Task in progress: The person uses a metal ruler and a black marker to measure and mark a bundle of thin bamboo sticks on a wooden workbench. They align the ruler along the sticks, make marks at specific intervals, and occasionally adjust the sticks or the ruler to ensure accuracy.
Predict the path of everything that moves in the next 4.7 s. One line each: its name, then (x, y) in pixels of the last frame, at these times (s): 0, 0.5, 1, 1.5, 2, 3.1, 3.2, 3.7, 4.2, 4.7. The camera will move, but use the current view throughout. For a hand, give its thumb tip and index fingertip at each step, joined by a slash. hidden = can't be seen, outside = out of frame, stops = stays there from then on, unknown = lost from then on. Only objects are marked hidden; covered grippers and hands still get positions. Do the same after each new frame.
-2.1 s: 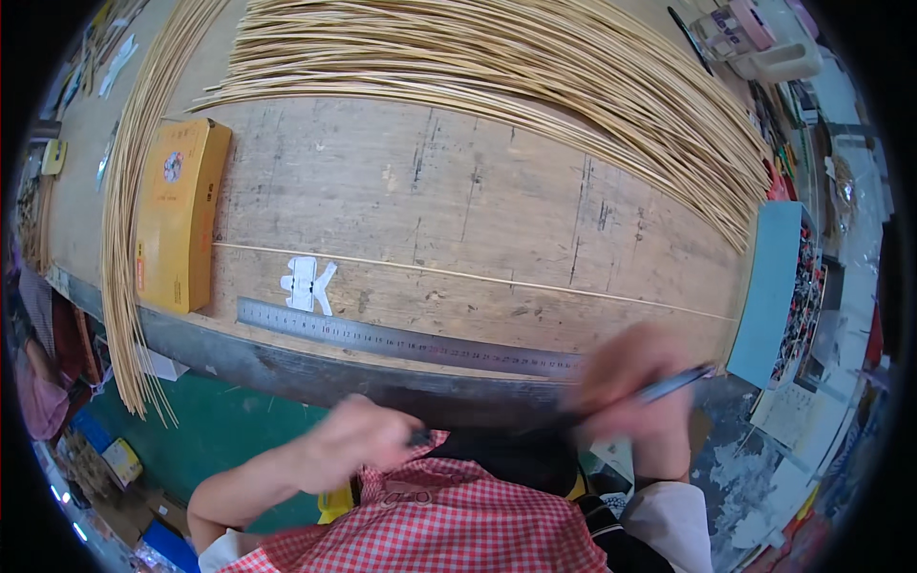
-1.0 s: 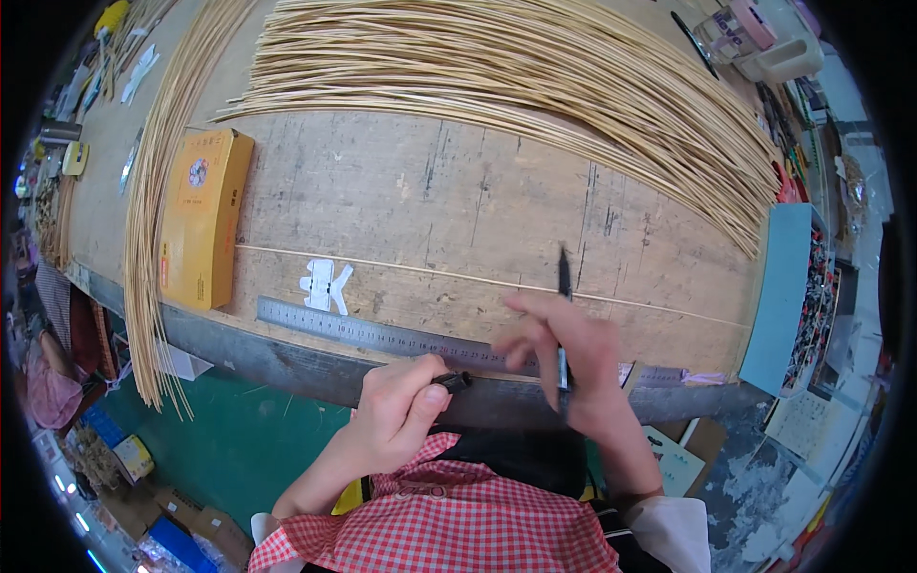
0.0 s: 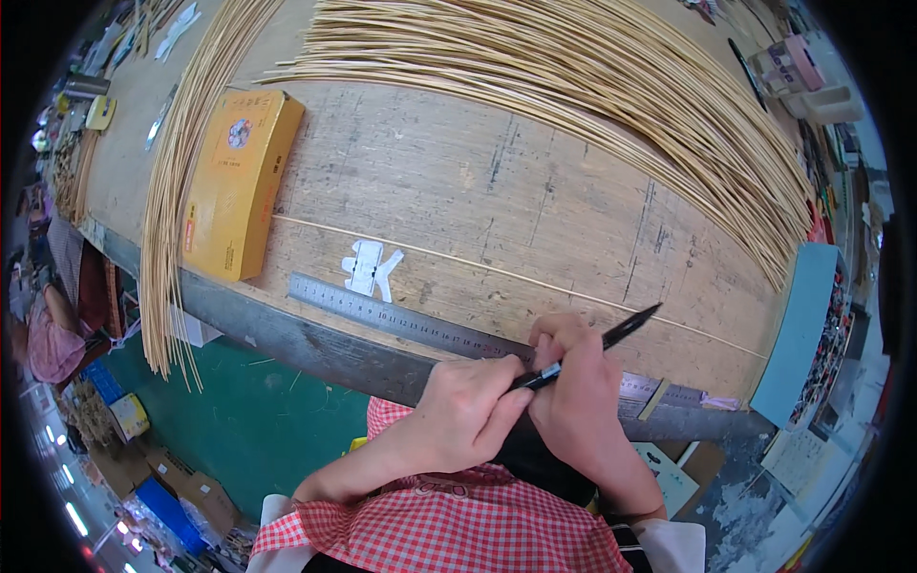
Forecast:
black marker: (590, 347) (650, 306) (642, 305) (658, 325) (656, 300) (703, 277) (693, 285) (668, 298) (684, 232) (692, 208)
black marker cap: (521, 382) (636, 332) (602, 347) (615, 354) (615, 335) (670, 308) (664, 319) (639, 333) (651, 267) (658, 237)
thin bamboo stick: hidden hidden hidden hidden hidden (525, 199) (526, 218) (529, 263) (522, 270) (522, 270)
left hand: (532, 394)/(515, 385) (434, 320)/(457, 275) (457, 328)/(476, 263) (468, 335)/(486, 269) (452, 332)/(474, 270) (465, 327)/(481, 270) (466, 324)/(477, 269) (460, 328)/(478, 271) (452, 326)/(472, 272) (462, 325)/(476, 272)
right hand: (539, 361)/(548, 346) (618, 278)/(645, 290) (604, 304)/(619, 292) (629, 312)/(628, 305) (623, 291)/(629, 280) (679, 260)/(676, 252) (673, 281)/(667, 269) (654, 315)/(641, 284) (659, 236)/(661, 221) (675, 206)/(673, 193)

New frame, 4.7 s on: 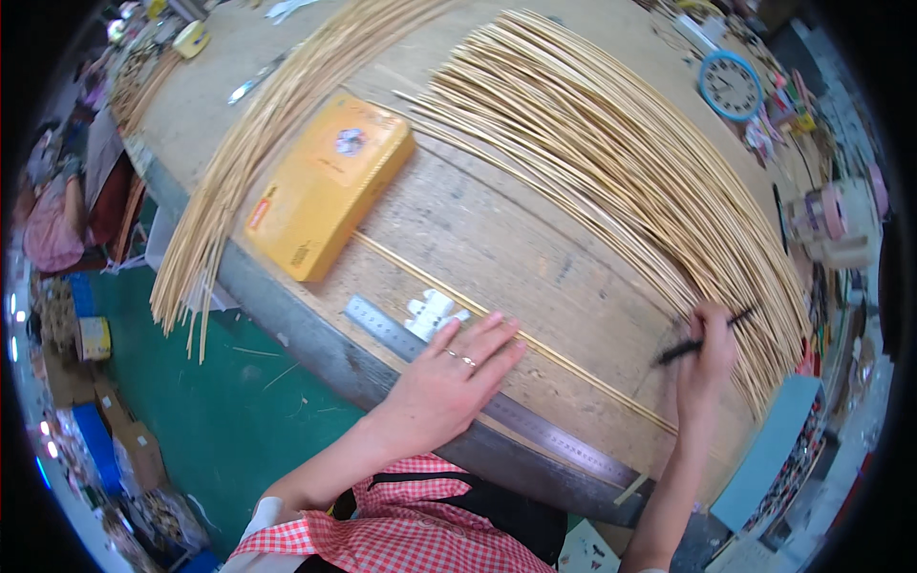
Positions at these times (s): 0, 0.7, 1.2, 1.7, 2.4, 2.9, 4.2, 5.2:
black marker: (706, 335) (688, 423) (676, 420) (694, 310) (728, 417) (703, 418) (697, 411) (662, 387)
black marker cap: (672, 354) (653, 439) (643, 440) (665, 340) (693, 438) (675, 443) (661, 441) (629, 417)
thin bamboo stick: (587, 222) (562, 328) (561, 348) (564, 356) hidden hidden hidden hidden
thin bamboo stick: hidden hidden hidden (601, 237) (598, 281) (563, 345) hidden hidden
right hand: (693, 330)/(695, 320) (668, 424)/(674, 400) (661, 413)/(663, 394) (678, 310)/(685, 309) (710, 406)/(715, 398) (687, 419)/(690, 408) (674, 405)/(676, 391) (638, 382)/(641, 369)

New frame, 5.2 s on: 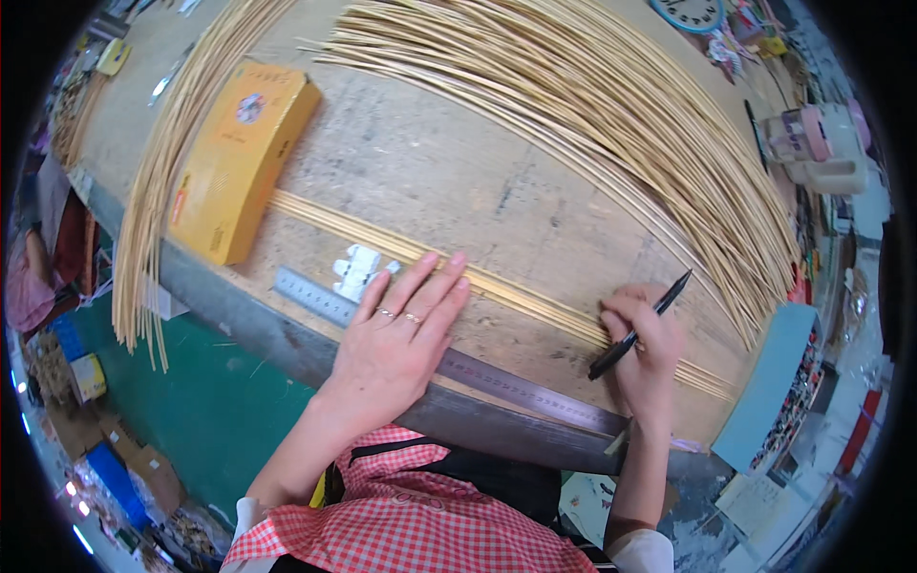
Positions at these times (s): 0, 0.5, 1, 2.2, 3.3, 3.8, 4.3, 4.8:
black marker: (640, 324) (668, 253) (669, 339) (668, 220) (676, 355) (675, 333) (674, 223) (664, 339)
black marker cap: (606, 361) (636, 288) (637, 373) (636, 255) (645, 383) (646, 366) (643, 257) (629, 369)
thin bamboo stick: hidden (537, 163) (522, 267) hidden hidden hidden hidden hidden
thin bamboo stick: hidden hidden hidden (554, 151) (527, 280) hidden hidden hidden
thin bamboo stick: hidden hidden hidden hidden hidden hidden (557, 139) (524, 267)
right hand: (613, 320)/(613, 306) (652, 253)/(653, 247) (653, 350)/(643, 323) (655, 230)/(653, 217) (660, 356)/(653, 336) (647, 323)/(652, 314) (661, 222)/(661, 216) (649, 348)/(639, 314)

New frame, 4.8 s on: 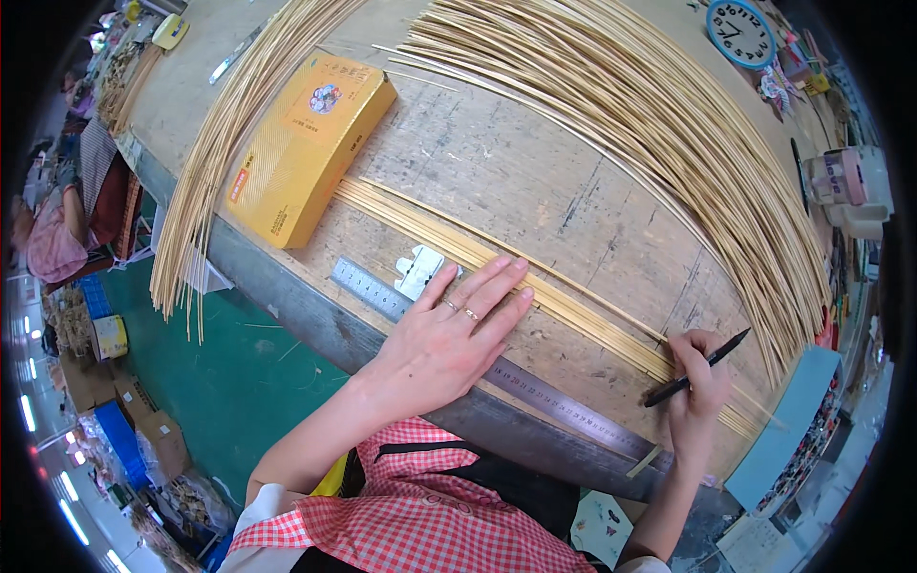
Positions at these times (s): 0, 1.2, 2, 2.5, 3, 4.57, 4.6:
black marker: (696, 368) (716, 307) (722, 377) (707, 369) (670, 279) (745, 241) (747, 245)
black marker cap: (661, 394) (681, 343) (688, 396) (672, 392) (632, 324) (708, 250) (709, 252)
thin bamboo stick: hidden (551, 227) (576, 265) (576, 291) hidden hidden hidden
right hand: (682, 376)/(677, 341) (691, 307)/(694, 294) (704, 374)/(705, 357) (693, 371)/(688, 351) (639, 283)/(638, 259) (726, 236)/(725, 214) (731, 238)/(730, 215)

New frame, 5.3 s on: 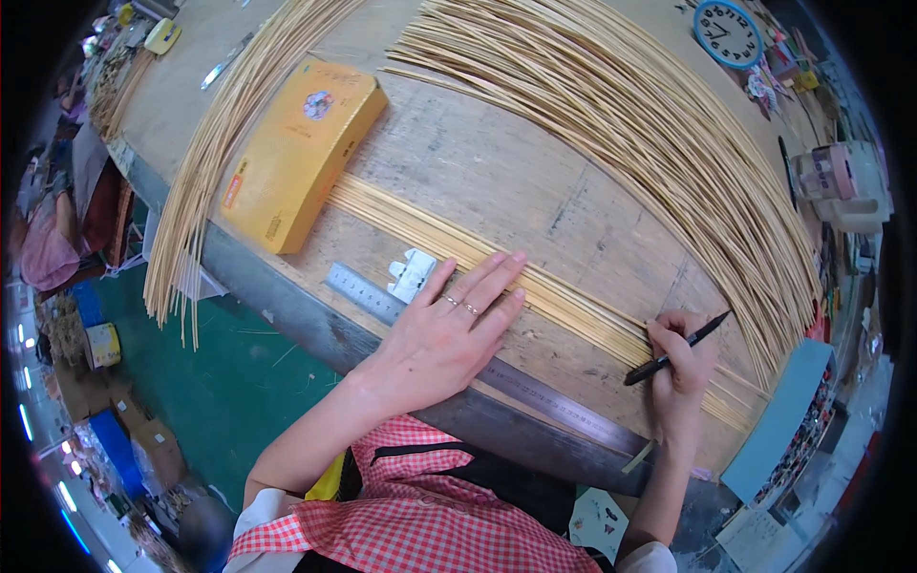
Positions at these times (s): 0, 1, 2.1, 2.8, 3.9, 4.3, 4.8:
black marker: (679, 347) (653, 323) (782, 339) (789, 380) (701, 321) (680, 345) (703, 306)
black marker cap: (642, 372) (624, 360) hidden hidden (665, 348) (644, 370) (666, 331)
thin bamboo stick: hidden hidden hidden hidden (557, 222) (573, 284) hidden
right hand: (662, 354)/(655, 328) (640, 339)/(634, 317) (774, 482)/(758, 466) (766, 349)/(746, 335) (693, 321)/(687, 293) (662, 353)/(656, 324) (675, 297)/(683, 285)

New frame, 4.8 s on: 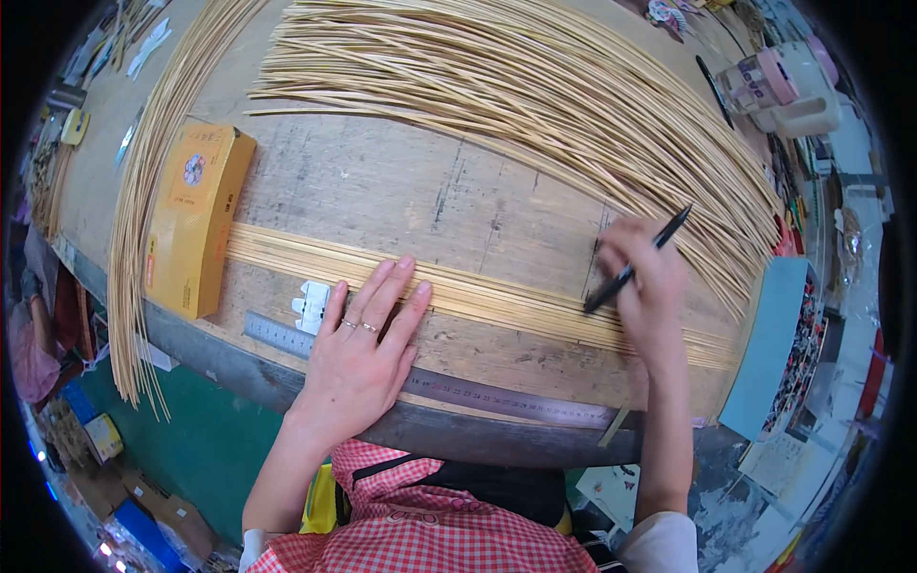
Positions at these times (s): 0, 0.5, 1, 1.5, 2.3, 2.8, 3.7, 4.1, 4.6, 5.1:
black marker: (639, 258) (663, 255) (664, 303) (646, 309) (562, 346) (560, 347) (532, 359) (524, 361) stops
black marker cap: (602, 295) (626, 292) (633, 336) (617, 346) (532, 385) (521, 382) (513, 408) stops
thin bamboo stick: hidden (484, 187) (490, 254) (491, 275) hidden hidden hidden hidden hidden hidden
left hand: (406, 349)/(426, 286) (407, 356)/(431, 288) (412, 361)/(432, 291) (410, 362)/(432, 288) (411, 362)/(429, 288) (408, 368)/(435, 297) (358, 321)/(366, 253) (215, 267)/(161, 232) stops
right hand: (605, 256)/(609, 242) (626, 245)/(629, 238) (634, 300)/(639, 293) (627, 320)/(619, 306) (536, 347)/(525, 316) (545, 342)/(524, 316) (511, 373)/(490, 320) stops

